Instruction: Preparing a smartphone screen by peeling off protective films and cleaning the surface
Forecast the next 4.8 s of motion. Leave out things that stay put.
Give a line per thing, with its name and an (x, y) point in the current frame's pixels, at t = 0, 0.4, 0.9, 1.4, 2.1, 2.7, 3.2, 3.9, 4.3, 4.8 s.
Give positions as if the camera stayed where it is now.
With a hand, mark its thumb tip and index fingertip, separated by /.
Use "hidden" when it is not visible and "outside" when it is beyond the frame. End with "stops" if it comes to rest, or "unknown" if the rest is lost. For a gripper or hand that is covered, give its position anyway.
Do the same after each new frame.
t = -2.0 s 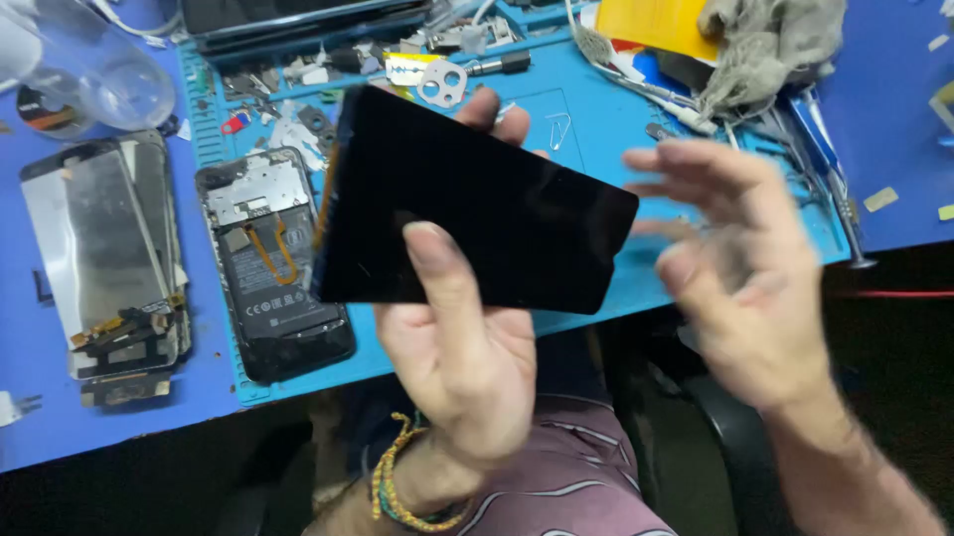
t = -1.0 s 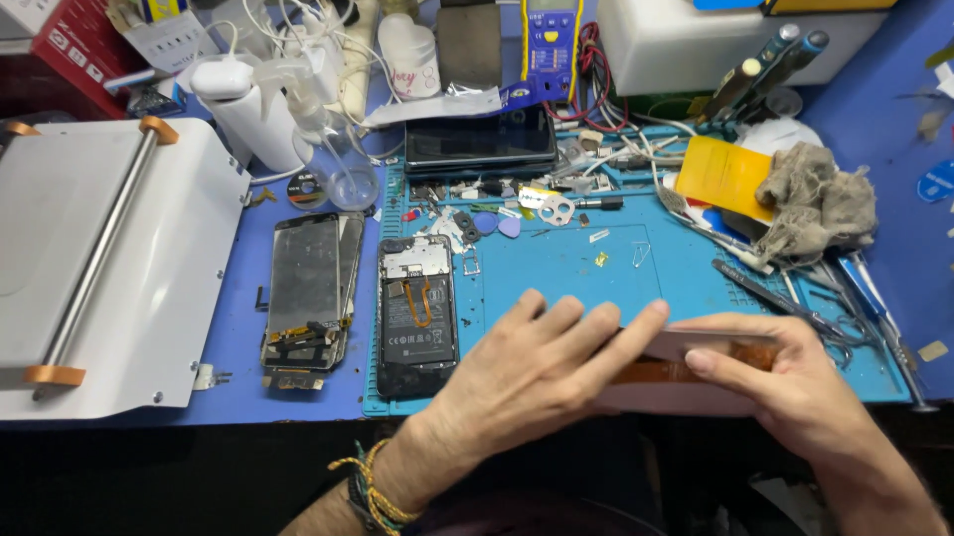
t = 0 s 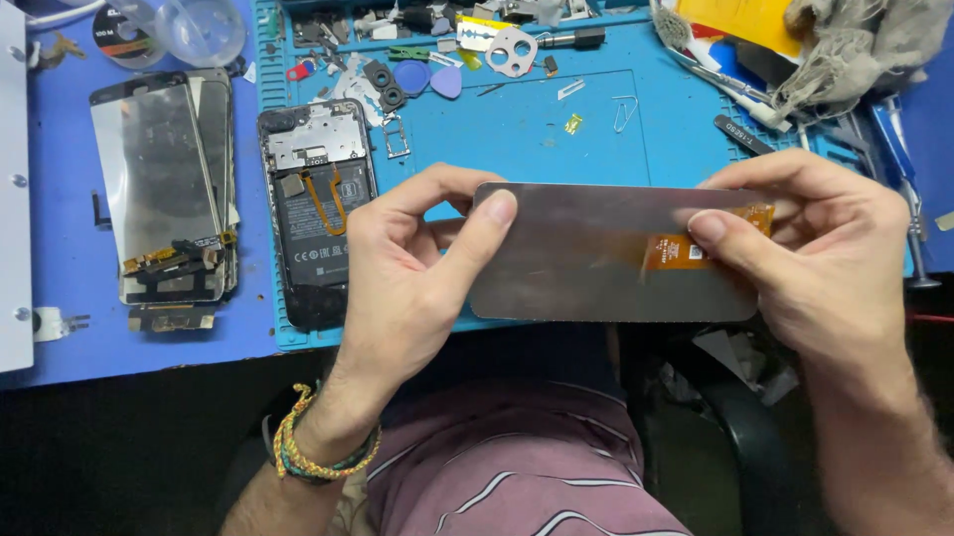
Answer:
smartphone screen with silver back and orange flex cable: (619, 253) (595, 244) (599, 246) (612, 260) (544, 247) (564, 250) (551, 263) stops
small grey wad of adhesive film: hidden hidden hidden hidden hidden (757, 224) (757, 224) (804, 343) (835, 420) (780, 335)
left hand: (504, 202)/(509, 212) (491, 245)/(490, 197) (560, 253)/(514, 234) (575, 265)/(582, 243) (438, 177)/(484, 141) (596, 289)/(574, 212) (579, 261)/(599, 251) (770, 331)/(733, 326) (716, 532)/(712, 506) (753, 220)/(851, 186)
right hand: (687, 216)/(710, 187) (648, 209)/(653, 181) (640, 236)/(666, 220) (685, 263)/(715, 256) (597, 201)/(593, 187) (827, 138)/(835, 105) (847, 215)/(851, 195) (772, 312)/(774, 323) (922, 398)/(877, 404) (791, 365)/(798, 319)

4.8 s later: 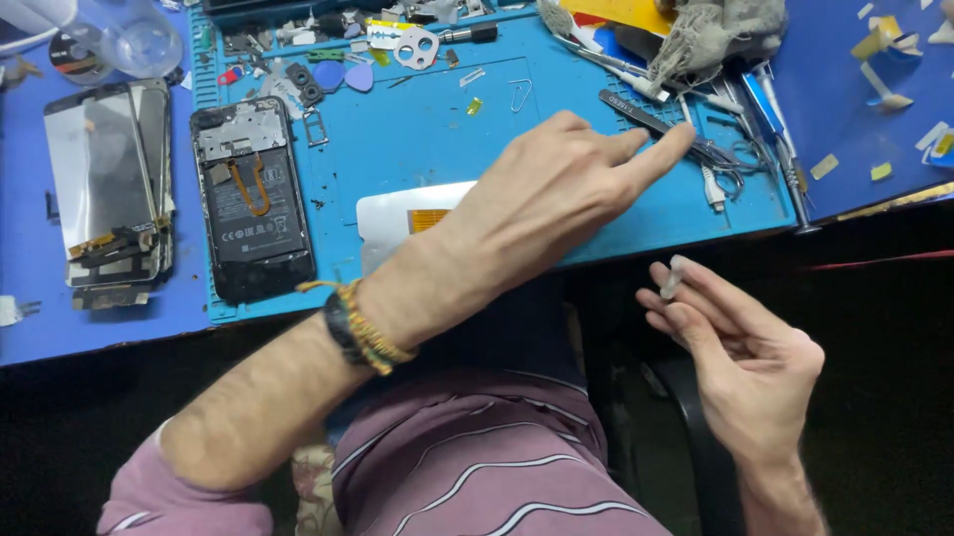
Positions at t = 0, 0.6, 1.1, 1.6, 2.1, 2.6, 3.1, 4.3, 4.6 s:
small grey wad of adhesive film: (671, 281) (653, 311) (529, 290) (479, 293) (499, 302) hidden hidden (518, 238) (515, 235)
left hand: (617, 169)/(684, 127) (655, 161)/(649, 190) (486, 296)/(502, 272) (411, 303)/(448, 283) (459, 311)/(464, 281) (423, 299)/(455, 288) (447, 291)/(455, 304) (481, 279)/(472, 210) (486, 278)/(475, 217)
right hand: (673, 305)/(678, 263) (666, 308)/(662, 299) (557, 345)/(553, 285) (490, 320)/(506, 294) (536, 303)/(539, 288) (506, 317)/(495, 292) (516, 319)/(497, 308) (522, 289)/(526, 226) (520, 289)/(520, 225)

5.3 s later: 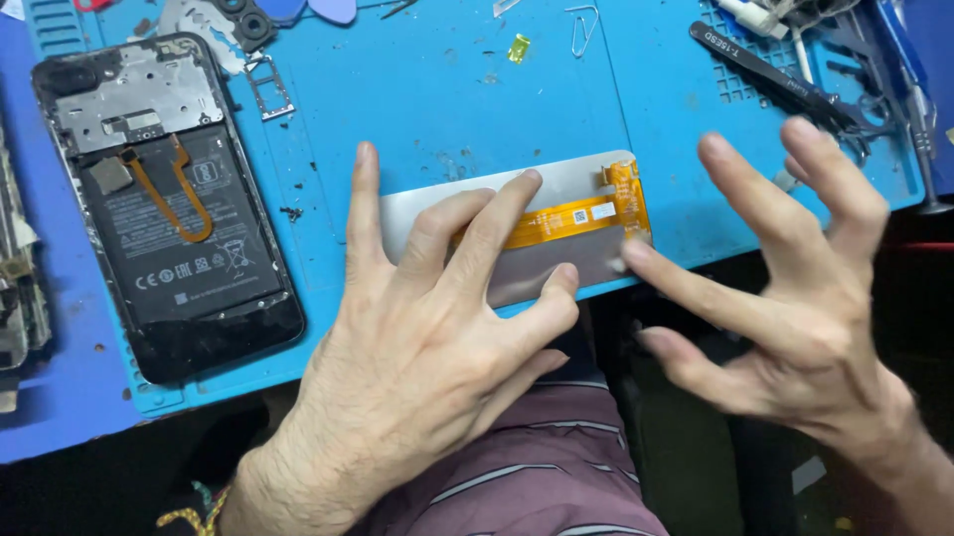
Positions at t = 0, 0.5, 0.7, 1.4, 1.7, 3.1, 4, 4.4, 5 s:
small grey wad of adhesive film: (619, 262) (645, 262) (648, 261) (633, 258) (630, 256) hidden hidden (599, 241) (602, 233)
left hand: (564, 352)/(565, 282) (572, 348)/(562, 286) (574, 346)/(561, 286) (568, 353)/(563, 279) (568, 354)/(567, 278) (561, 378)/(560, 297) (565, 359)/(564, 296) (565, 342)/(557, 293) (564, 347)/(555, 299)
right hand: (646, 327)/(629, 248) (687, 340)/(661, 266) (738, 356)/(724, 268) (631, 355)/(626, 238) (618, 356)/(617, 229) (630, 305)/(614, 294) (649, 211)/(634, 179) (615, 248)/(620, 239) (614, 272)/(610, 220)

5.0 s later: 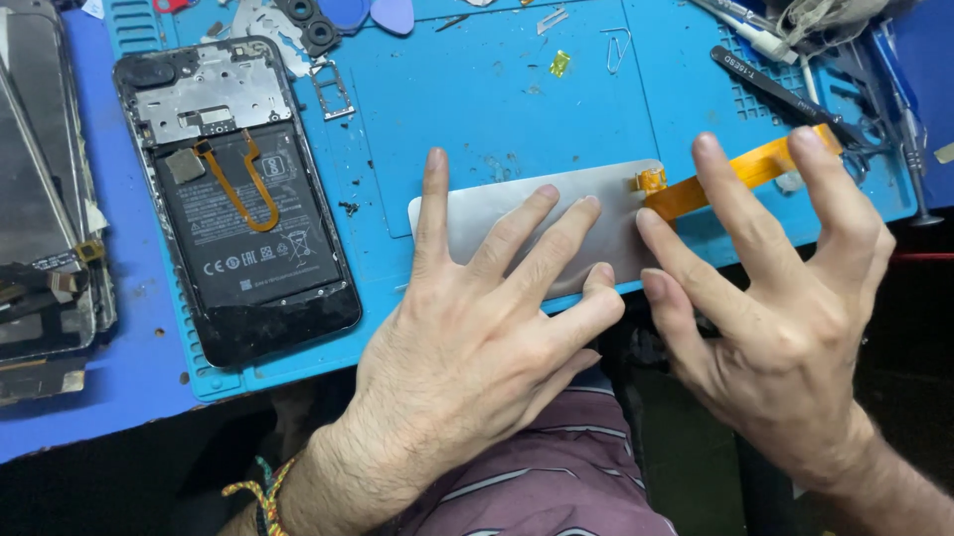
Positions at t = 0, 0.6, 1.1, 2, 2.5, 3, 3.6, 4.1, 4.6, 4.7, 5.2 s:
small grey wad of adhesive film: (638, 227) (641, 219) (648, 229) (612, 251) (593, 262) (598, 275) (595, 276) (596, 278) (781, 183) (672, 174) (640, 178)
left hand: (602, 334)/(597, 287) (596, 352)/(597, 284) (604, 347)/(600, 282) (590, 344)/(590, 266) (502, 280)/(578, 216) (515, 277)/(539, 226) (523, 276)/(531, 276) (528, 273)/(538, 277) (548, 295)/(601, 240) (568, 301)/(600, 241) (578, 299)/(590, 240)
right hand: (649, 263)/(643, 217) (634, 309)/(632, 228) (620, 313)/(643, 194) (671, 275)/(666, 280) (609, 267)/(600, 248) (625, 368)/(612, 264) (605, 337)/(588, 241) (615, 281)/(607, 274) (750, 158)/(747, 164) (689, 147)/(682, 156) (649, 254)/(552, 173)

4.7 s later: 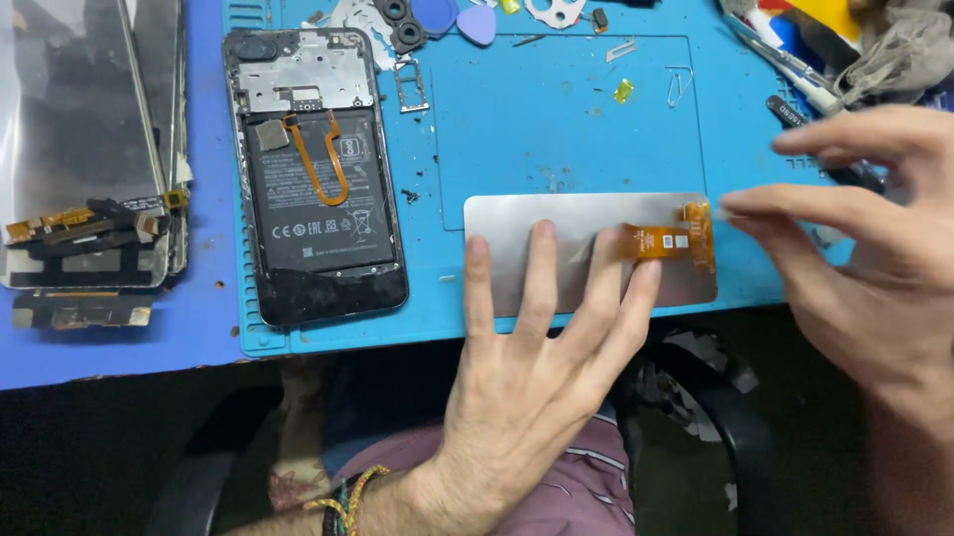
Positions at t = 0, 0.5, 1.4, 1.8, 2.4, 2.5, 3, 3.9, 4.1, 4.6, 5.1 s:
small grey wad of adhesive film: (723, 211) (692, 211) (634, 211) (619, 208) (546, 205) (547, 205) (560, 216) (549, 207) (563, 229) (558, 232) (536, 217)
left hand: (610, 317)/(650, 264) (619, 317)/(638, 262) (616, 319)/(635, 267) (616, 318)/(632, 260) (609, 308)/(625, 266) (617, 314)/(629, 273) (625, 317)/(630, 278) (617, 334)/(640, 285) (618, 330)/(639, 280) (612, 331)/(637, 284) (620, 337)/(643, 287)
right hand: (743, 188)/(736, 196) (698, 282)/(610, 194) (706, 271)/(628, 209) (652, 226)/(613, 171) (610, 229)/(549, 195) (613, 251)/(549, 195) (627, 281)/(563, 213) (612, 276)/(555, 209) (628, 285)/(563, 217) (616, 290)/(549, 228) (609, 287)/(538, 236)

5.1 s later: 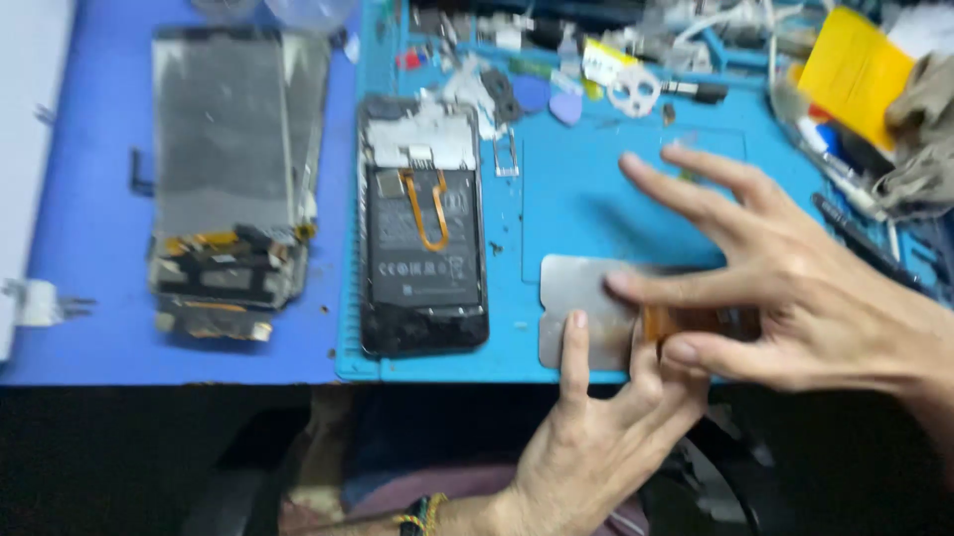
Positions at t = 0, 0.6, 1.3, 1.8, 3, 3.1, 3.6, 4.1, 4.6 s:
smartphone screen with silver back and orange flex cable: (644, 316) (645, 326) (682, 327) (682, 329) (652, 315) (648, 313) (673, 314) (703, 322) (777, 288)
small grey wad of adhesive film: (614, 281) (663, 332) (727, 397) hidden (642, 322) (629, 288) (705, 417) (872, 341) hidden
left hand: (675, 397)/(698, 353) (697, 375)/(711, 345) (670, 394)/(691, 325) (623, 335)/(637, 304) (625, 414)/(634, 360) (627, 409)/(638, 357) (673, 352)/(659, 276) (706, 334)/(700, 275) (821, 333)/(777, 341)
right hand: (679, 351)/(614, 298) (683, 310)/(648, 282) (727, 403)/(758, 384) (699, 348)/(666, 313) (663, 357)/(631, 311) (656, 332)/(637, 297) (744, 448)/(708, 447) (871, 340)/(938, 300) (915, 319)/(917, 311)

